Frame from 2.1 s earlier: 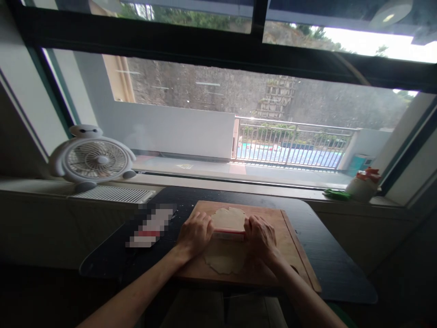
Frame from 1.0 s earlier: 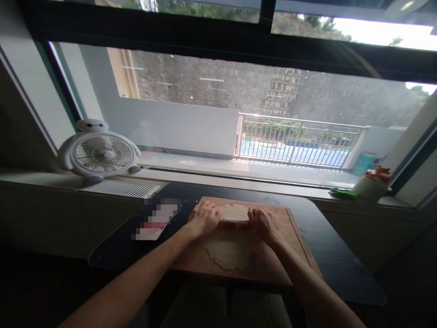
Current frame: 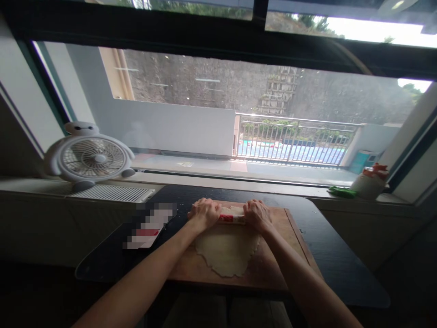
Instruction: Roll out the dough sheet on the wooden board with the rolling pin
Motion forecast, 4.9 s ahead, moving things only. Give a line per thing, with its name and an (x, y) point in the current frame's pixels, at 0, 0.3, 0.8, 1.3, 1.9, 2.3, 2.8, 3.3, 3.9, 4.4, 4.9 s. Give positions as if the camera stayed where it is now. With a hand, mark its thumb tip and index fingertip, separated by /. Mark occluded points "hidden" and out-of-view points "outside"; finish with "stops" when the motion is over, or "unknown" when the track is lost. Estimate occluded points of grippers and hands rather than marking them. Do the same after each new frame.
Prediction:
wooden rolling pin with red label: (231, 219) (231, 211) (230, 219) (229, 210) (223, 233) (215, 231) (224, 239) (214, 233) (214, 234) (215, 238) (213, 236)
left hand: (220, 205)/(216, 210) (221, 198)/(217, 202) (221, 209)/(217, 212) (222, 201)/(219, 206) (216, 249)/(217, 241) (208, 246)/(209, 240) (216, 259)/(219, 241) (210, 249)/(210, 240) (207, 252)/(209, 239) (206, 256)/(210, 239) (203, 254)/(205, 241)
right hand: (247, 205)/(248, 210) (245, 198)/(246, 202) (244, 208)/(244, 210) (243, 199)/(244, 201) (224, 210)/(222, 207) (214, 204)/(216, 201) (229, 211)/(226, 209) (214, 207)/(215, 203) (216, 207)/(216, 206) (220, 208)/(219, 205) (214, 206)/(214, 203)

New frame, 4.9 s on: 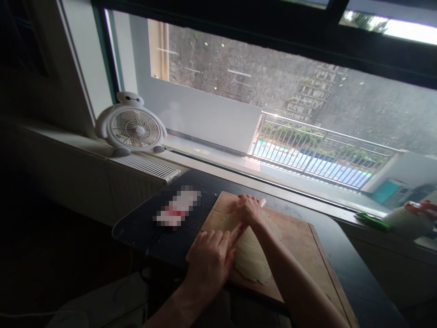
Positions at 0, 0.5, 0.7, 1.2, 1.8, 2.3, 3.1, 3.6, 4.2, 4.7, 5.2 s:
wooden rolling pin with red label: (238, 231) (244, 236) (250, 238) (235, 229) (247, 237) (234, 230) (240, 233) (252, 241) (259, 227) (259, 231) (245, 211)
left hand: (232, 248)/(233, 236) (237, 258)/(245, 237) (241, 262)/(251, 239) (230, 244)/(230, 237) (242, 260)/(247, 238) (232, 249)/(231, 237) (234, 251)/(234, 237) (231, 259)/(240, 243) (240, 205)/(237, 204) (246, 231)/(244, 216) unknown
right hand: (240, 202)/(238, 198) (251, 207)/(248, 204) (258, 212)/(252, 208) (236, 199)/(239, 196) (257, 209)/(251, 206) (239, 199)/(241, 196) (245, 200)/(246, 195) (273, 215)/(267, 212) (274, 213)/(270, 208) (274, 222)/(270, 217) (254, 196)/(254, 197)

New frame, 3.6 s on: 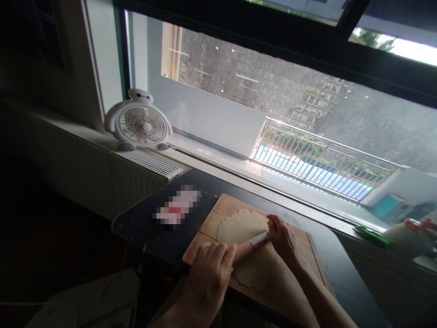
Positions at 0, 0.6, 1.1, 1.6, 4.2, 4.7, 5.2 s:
wooden rolling pin with red label: (250, 247) (257, 233) (257, 237) (244, 215) (281, 243) (282, 255) (285, 254)
left hand: (228, 263)/(238, 248) (240, 209)/(237, 208) (245, 235)/(243, 221) unknown
right hand: (272, 222)/(267, 218) (273, 220)/(269, 214) (273, 229)/(269, 224) (254, 202)/(254, 202) (298, 264)/(295, 250) (303, 279)/(301, 260) (305, 278)/(303, 260)

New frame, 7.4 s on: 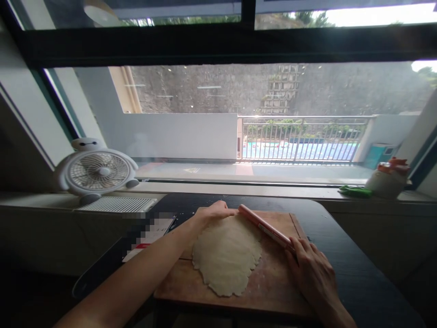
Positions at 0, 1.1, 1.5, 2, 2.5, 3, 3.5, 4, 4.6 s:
wooden rolling pin with red label: (269, 231) (272, 230) (272, 230) (274, 233) (272, 229) (271, 223) (259, 241) (260, 240) (252, 239)
pale dough sheet: hidden (227, 253) (227, 253) (228, 235) (237, 244) (228, 245) (230, 249) stops
right hand: (291, 250)/(290, 240) (293, 251)/(291, 241) (292, 251)/(291, 240) (291, 251)/(291, 241) (293, 252)/(293, 241) (291, 253)/(290, 240) (281, 258)/(276, 245) (285, 255)/(281, 243) (279, 238)/(282, 248)

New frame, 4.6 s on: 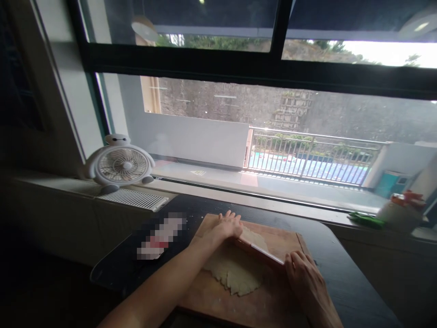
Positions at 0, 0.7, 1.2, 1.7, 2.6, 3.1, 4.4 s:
wooden rolling pin with red label: (259, 252) (259, 261) (263, 264) (265, 262) (266, 260) (268, 266) (264, 269)
right hand: (289, 256)/(290, 266) (289, 271)/(291, 280) (288, 275)/(287, 274) (281, 282)/(278, 265) (283, 279)/(281, 262) (282, 286)/(282, 266) (283, 292)/(282, 271)

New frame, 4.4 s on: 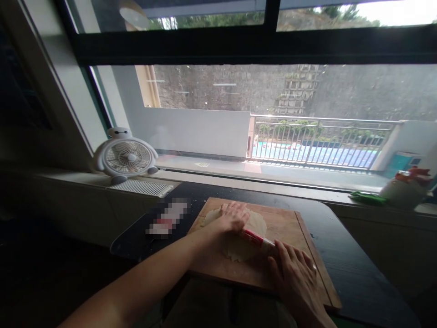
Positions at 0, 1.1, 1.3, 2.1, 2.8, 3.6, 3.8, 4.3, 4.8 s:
wooden rolling pin with red label: (261, 241) (263, 241) (265, 234) (263, 239) (260, 243) (217, 213) (219, 215) (219, 218) (217, 222)
left hand: (249, 214)/(246, 205) (249, 216)/(248, 209) (255, 206)/(251, 201) (250, 208)/(248, 204) (242, 230)/(245, 223) (220, 211)/(218, 214) (224, 217)/(219, 217) (222, 223)/(219, 215) (218, 227)/(220, 217)
right hand: (276, 258)/(276, 242) (277, 257)/(276, 242) (277, 247)/(278, 235) (277, 252)/(276, 238) (278, 259)/(275, 240) (241, 198)/(240, 200) (240, 204)/(240, 205) (235, 202)/(238, 202) (235, 212)/(237, 210)

